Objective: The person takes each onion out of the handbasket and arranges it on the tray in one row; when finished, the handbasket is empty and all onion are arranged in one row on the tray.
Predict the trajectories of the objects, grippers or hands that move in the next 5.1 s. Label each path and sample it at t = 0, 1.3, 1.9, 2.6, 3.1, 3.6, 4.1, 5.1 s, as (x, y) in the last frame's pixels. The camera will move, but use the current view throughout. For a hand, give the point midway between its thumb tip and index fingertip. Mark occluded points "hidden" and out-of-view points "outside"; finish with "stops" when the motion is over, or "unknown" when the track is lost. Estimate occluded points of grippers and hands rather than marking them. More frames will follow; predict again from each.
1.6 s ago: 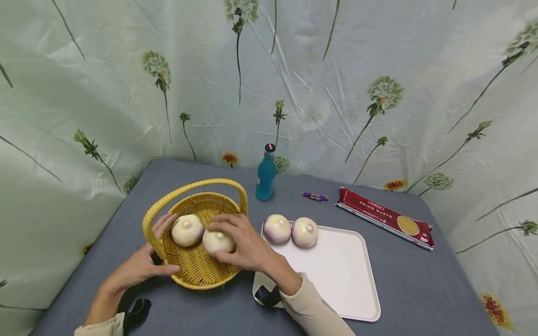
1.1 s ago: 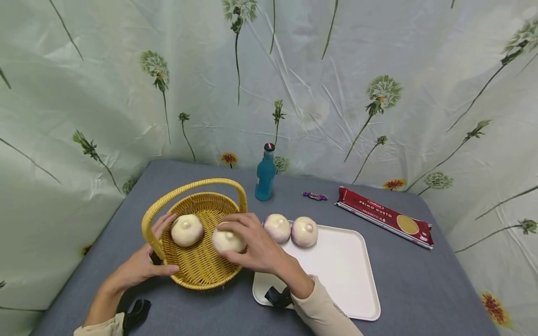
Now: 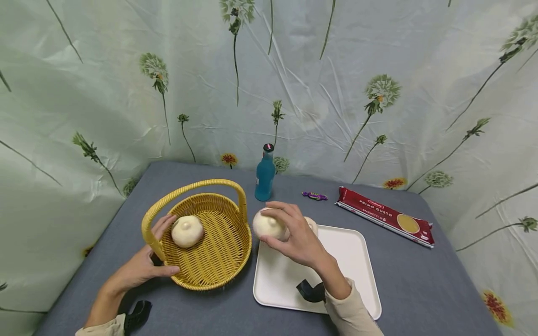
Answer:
white onion: (270, 225) (315, 218) (321, 222) (327, 222) (329, 223) (331, 227) (332, 230) (331, 233)
right hand: (258, 228) (308, 219) (311, 223) (318, 221) (321, 223) (323, 226) (325, 229) (323, 231)

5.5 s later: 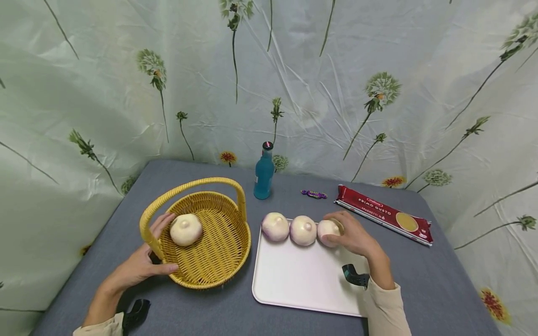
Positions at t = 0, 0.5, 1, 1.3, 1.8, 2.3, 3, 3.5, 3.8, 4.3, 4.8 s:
right hand: (322, 230) (322, 227) (313, 223) (297, 225) (267, 232) (234, 242) (199, 240) (183, 229) (179, 229) stops

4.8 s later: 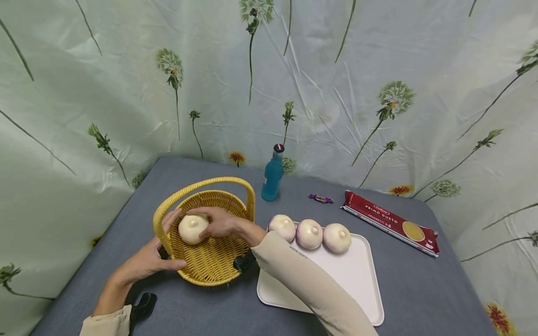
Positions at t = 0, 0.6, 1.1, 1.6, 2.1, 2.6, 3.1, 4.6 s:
white onion: (194, 229) (199, 230) (201, 227) (205, 232) (212, 237) (221, 234) (238, 234) (310, 232)
right hand: (188, 228) (191, 229) (194, 226) (198, 230) (203, 236) (212, 234) (230, 234) (307, 235)

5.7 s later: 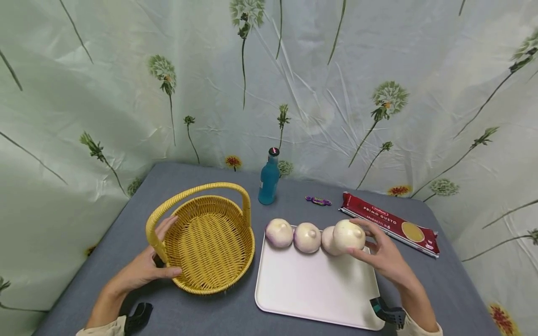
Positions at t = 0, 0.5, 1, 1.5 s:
white onion: (349, 237) (362, 238) (368, 241) (366, 243)
right hand: (346, 236) (360, 238) (366, 239) (362, 241)

